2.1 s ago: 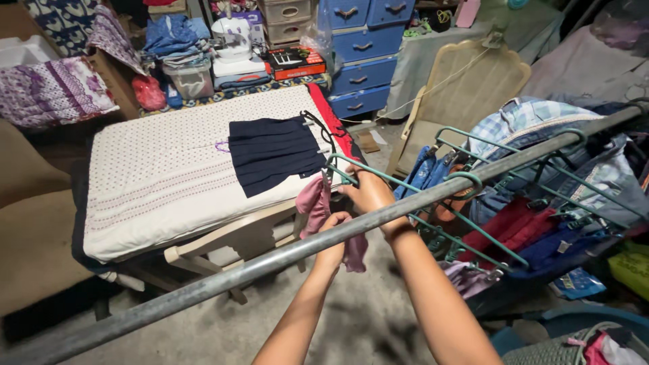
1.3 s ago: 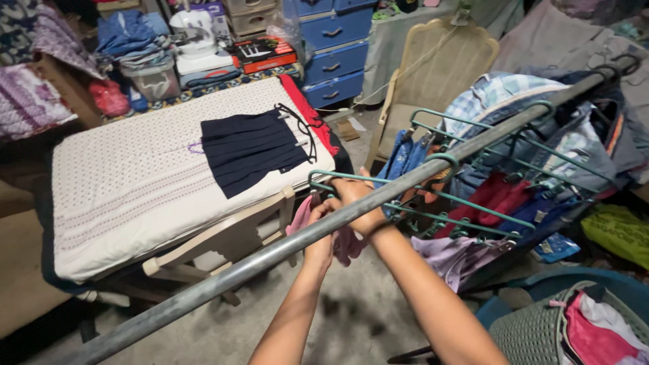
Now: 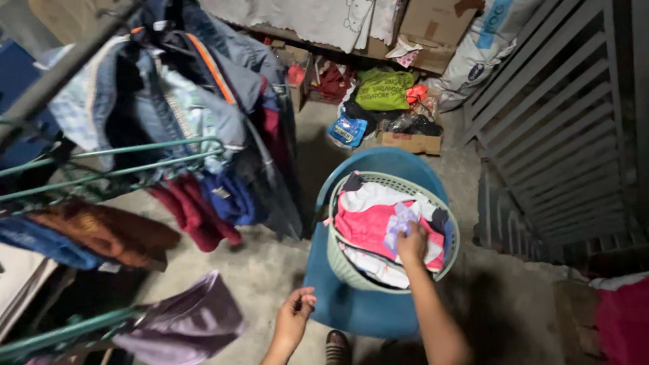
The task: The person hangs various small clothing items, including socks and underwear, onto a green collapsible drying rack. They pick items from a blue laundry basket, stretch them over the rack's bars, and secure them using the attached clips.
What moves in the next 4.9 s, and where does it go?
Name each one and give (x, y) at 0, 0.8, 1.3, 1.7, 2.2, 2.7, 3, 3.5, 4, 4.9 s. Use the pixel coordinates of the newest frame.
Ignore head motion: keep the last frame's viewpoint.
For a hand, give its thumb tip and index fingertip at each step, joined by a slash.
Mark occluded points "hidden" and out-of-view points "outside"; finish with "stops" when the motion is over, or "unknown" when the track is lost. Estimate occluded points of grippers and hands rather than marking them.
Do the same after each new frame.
lavender patterned underwear: (403, 227) (390, 230) (348, 250) outside outside outside outside outside outside outside
green clip hanger rack: (51, 337) (51, 337) (51, 337) (51, 337) (51, 337) (44, 321) (46, 325) (63, 317) (62, 304) (95, 285)
left hand: (310, 302)/(312, 291) (384, 222)/(376, 210) (331, 252)/(325, 245) outside outside outside/(111, 357) (122, 347)/(119, 337) outside/(66, 359) outside outside/(18, 361)
right hand: (398, 229)/(409, 218) (406, 224)/(403, 197) (368, 241)/(360, 234) (323, 274)/(324, 269) (242, 340)/(247, 328) (116, 319)/(117, 284) (110, 319)/(111, 290) outside outside outside/(1, 362)

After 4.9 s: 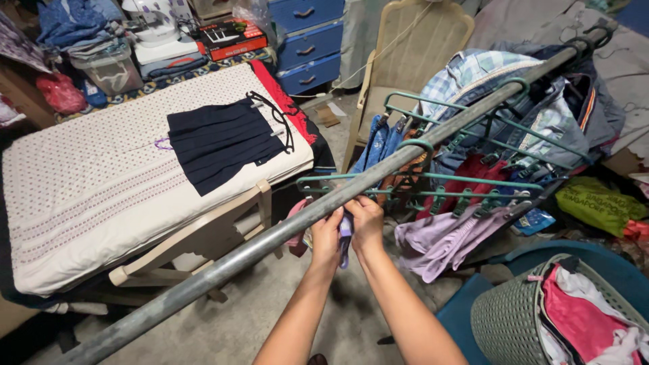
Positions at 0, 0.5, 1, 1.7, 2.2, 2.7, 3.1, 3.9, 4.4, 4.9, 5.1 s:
lavender patterned underwear: (345, 233) (345, 225) (335, 212) stops
white underwear: (624, 348) (624, 348) (624, 348) (619, 352) (606, 350) (614, 343) (566, 320) (426, 279) (415, 269) (427, 263) (414, 273)
green clip hanger rack: (418, 188) (386, 195) stops
left hand: (339, 208)/(337, 196) (345, 239)/(335, 235) (393, 290)/(381, 277) (530, 346)/(537, 337) (548, 348)/(553, 342) (605, 336)/(618, 319) (527, 310)/(531, 295) (366, 259)/(358, 245) (346, 241)/(354, 229) (431, 259)/(439, 238) (425, 257)/(421, 249)
right hand: (347, 198)/(342, 190) (369, 266)/(366, 249) (512, 309)/(505, 295) (595, 359)/(598, 356) (606, 354)/(607, 350) (634, 331)/(636, 323) (594, 330)/(585, 301) (509, 294)/(509, 292) (486, 295)/(501, 281) (428, 278)/(432, 255) (433, 257)/(435, 247)

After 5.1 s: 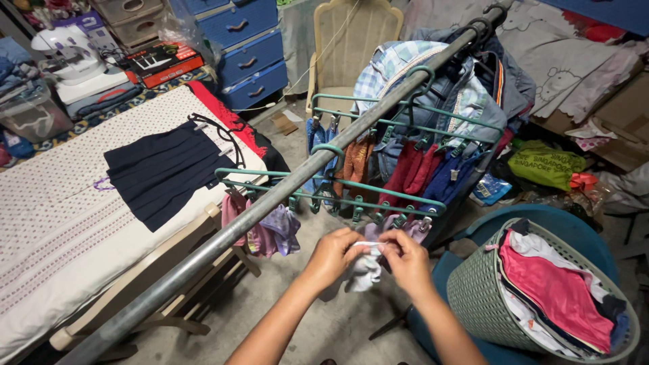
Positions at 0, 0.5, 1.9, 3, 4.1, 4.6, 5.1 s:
white underwear: (365, 266) (365, 244) (358, 232) stops
hot pink underwear: (553, 294) (553, 294) (553, 294) (553, 294) (572, 279) (559, 263) (570, 256)
white sock: (540, 250) (540, 250) (540, 250) (545, 254) (561, 279) stops
green clip hanger rack: (330, 193) (328, 191) (317, 197) stops
left hand: (366, 249)/(363, 242) (366, 227)/(365, 226) (377, 295)/(368, 274) (485, 296)/(487, 289) (515, 260)/(516, 255) (520, 264)/(522, 254) (558, 231)/(553, 237)
right hand: (380, 246)/(382, 237) (380, 206)/(375, 191) (401, 290)/(397, 276) (511, 251)/(510, 236) (525, 274)/(526, 264) (535, 268)/(532, 267) (550, 259)/(550, 259)

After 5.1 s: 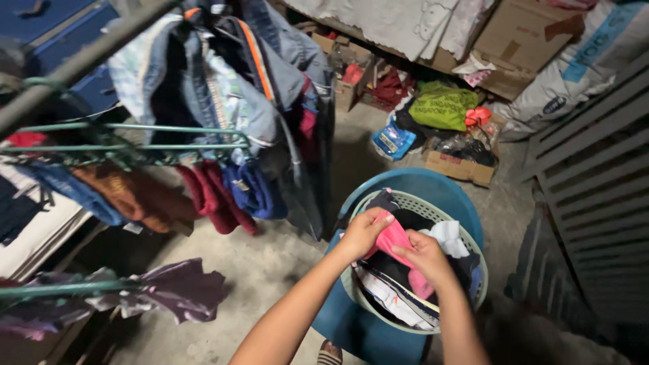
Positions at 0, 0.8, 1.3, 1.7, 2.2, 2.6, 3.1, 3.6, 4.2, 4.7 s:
hot pink underwear: (399, 246) (207, 341) outside outside outside outside (64, 324) (55, 331) stops
black underwear: (421, 231) (421, 231) (421, 231) (421, 231) (421, 231) (421, 231) (421, 231) (421, 231) (426, 265) (409, 255)
green clip hanger rack: (56, 290) (56, 290) (56, 290) (56, 290) (63, 263) (54, 272) (46, 294) stops
right hand: (392, 248)/(394, 246) outside/(230, 356) outside/(25, 361) outside (18, 290)/(15, 281) (10, 299)/(9, 297) (111, 336)/(117, 310) (279, 314)/(273, 309) (382, 247)/(384, 241) (416, 234)/(411, 225)

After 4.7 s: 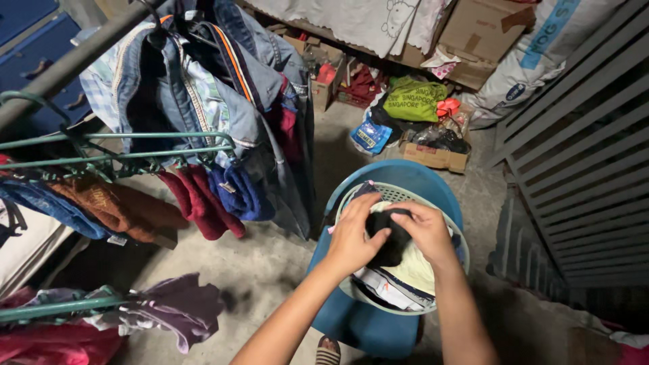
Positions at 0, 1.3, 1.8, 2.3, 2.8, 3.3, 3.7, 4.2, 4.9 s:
black underwear: (390, 235) outside (77, 353) (85, 358) (105, 326) stops
pale yellow underwear: (418, 266) (418, 266) (418, 266) (418, 266) (418, 266) (418, 266) (401, 247) (376, 233) outside
green clip hanger rack: (56, 309) (34, 296) (36, 291) (32, 294) (31, 304) stops
left hand: (384, 232)/(377, 199) (87, 357)/(92, 348) (101, 314)/(102, 306) (102, 303)/(99, 292) (240, 337)/(233, 323) (322, 302)/(328, 290) (327, 287)/(330, 276) (389, 250)/(382, 225) (197, 326)/(199, 314)
right hand: (396, 216)/(390, 207) (91, 306)/(91, 277) (79, 295)/(81, 274) (71, 313)/(83, 273) (256, 305)/(251, 300) (348, 258)/(348, 242) (364, 239)/(363, 231) (394, 238)/(386, 227) (199, 309)/(197, 302)

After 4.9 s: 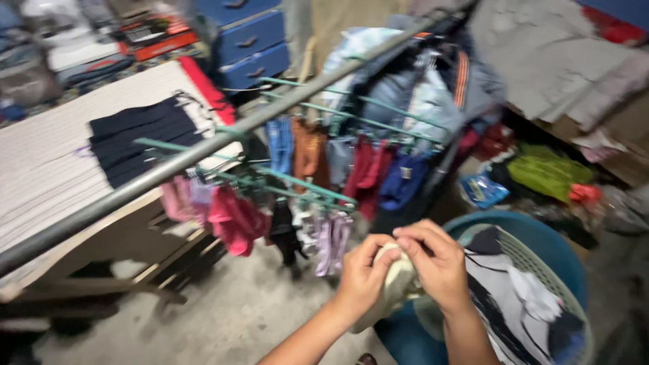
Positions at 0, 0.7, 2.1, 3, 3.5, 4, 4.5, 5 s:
pale yellow underwear: (390, 282) (231, 239) (270, 223) (257, 228) stops
gray underwear with black trim: (502, 294) (502, 294) (502, 294) (522, 293) (530, 295) (519, 273) (556, 256) (380, 260)
left hand: (394, 251)/(393, 245) (245, 231)/(251, 228) (271, 236)/(260, 228) (406, 304)/(410, 292) (426, 299)/(429, 289) (498, 286)/(494, 260) (539, 270)/(540, 224) (391, 254)/(385, 243)
right hand: (406, 239)/(404, 234) (254, 199)/(262, 183) (286, 248)/(292, 230) (458, 264)/(465, 260) (502, 271)/(494, 268) (527, 275)/(525, 273) (570, 251)/(565, 244) (400, 238)/(395, 231)

